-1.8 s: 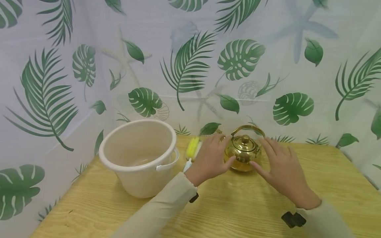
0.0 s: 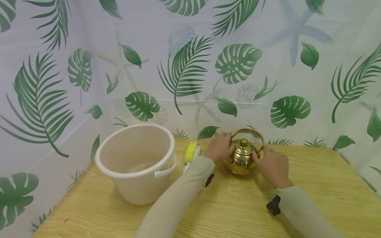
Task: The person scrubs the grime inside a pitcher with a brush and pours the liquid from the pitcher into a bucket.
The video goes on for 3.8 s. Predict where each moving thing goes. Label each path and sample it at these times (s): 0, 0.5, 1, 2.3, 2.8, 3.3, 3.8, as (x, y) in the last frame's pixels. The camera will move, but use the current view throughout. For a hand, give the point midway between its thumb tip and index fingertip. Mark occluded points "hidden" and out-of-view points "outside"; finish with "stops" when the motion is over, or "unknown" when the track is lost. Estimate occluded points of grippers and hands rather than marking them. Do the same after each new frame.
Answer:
gold metal teapot: (242, 160) (241, 161) (241, 160) (242, 162) (249, 161) (259, 166) (270, 177)
gold teapot lid: (243, 146) (243, 146) (243, 146) (244, 147) (250, 146) (259, 150) (270, 162)
left hand: (235, 137) (236, 136) (235, 137) (232, 143) (236, 147) (242, 154) (250, 166)
right hand: (259, 148) (259, 150) (258, 154) (262, 152) (267, 149) (277, 150) (288, 161)

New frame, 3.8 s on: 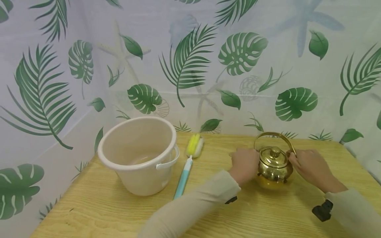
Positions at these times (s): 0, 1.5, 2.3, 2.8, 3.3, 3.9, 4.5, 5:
gold metal teapot: (273, 171) (279, 184) (281, 187) (281, 186) (281, 186) (281, 186) (280, 185) (278, 183)
gold teapot lid: (274, 156) (281, 169) (286, 172) (287, 172) (287, 172) (288, 171) (287, 163) (273, 153)
left hand: (253, 160) (260, 164) (278, 157) (282, 160) (284, 159) (285, 158) (283, 152) (271, 143)
right hand: (292, 155) (298, 167) (298, 159) stops

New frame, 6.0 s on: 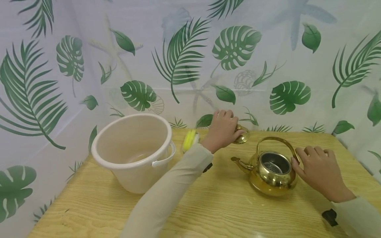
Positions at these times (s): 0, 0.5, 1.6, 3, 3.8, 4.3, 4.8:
gold teapot lid: (240, 135) (232, 137) (218, 144) (216, 147) stops
left hand: (241, 127) (233, 131) (220, 137) (218, 141) (220, 133) (227, 131) (242, 129)

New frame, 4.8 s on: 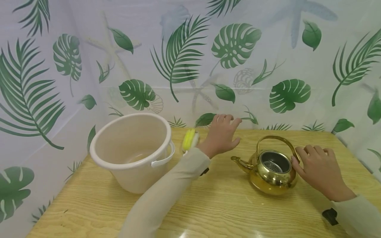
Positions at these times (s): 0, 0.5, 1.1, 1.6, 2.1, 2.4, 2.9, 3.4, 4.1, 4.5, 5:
left hand: (242, 128) (269, 143) (285, 170) (280, 172) (279, 174) (280, 175) (280, 175) (280, 175) (280, 172) (279, 169) (280, 167)

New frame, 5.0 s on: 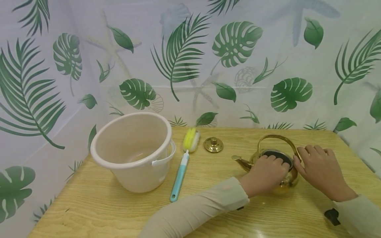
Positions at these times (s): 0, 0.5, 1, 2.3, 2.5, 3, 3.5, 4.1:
metal mesh tea strainer: (277, 157) (277, 157) (277, 157) (282, 151) (281, 148) (274, 137) (248, 121) (233, 120)
left hand: (281, 166) (282, 164) (283, 163) (287, 159) (286, 156) (278, 145) (255, 130) (241, 128)

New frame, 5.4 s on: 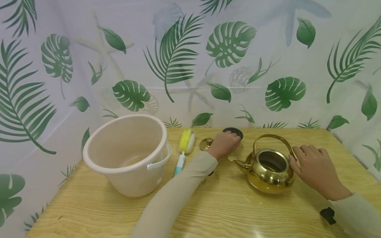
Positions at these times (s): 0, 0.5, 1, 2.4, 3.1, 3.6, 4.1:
metal mesh tea strainer: (234, 134) (234, 137) (235, 139) (235, 143) stops
left hand: (241, 139) (239, 142) (238, 143) (244, 139) (236, 130) (233, 133) (222, 148)

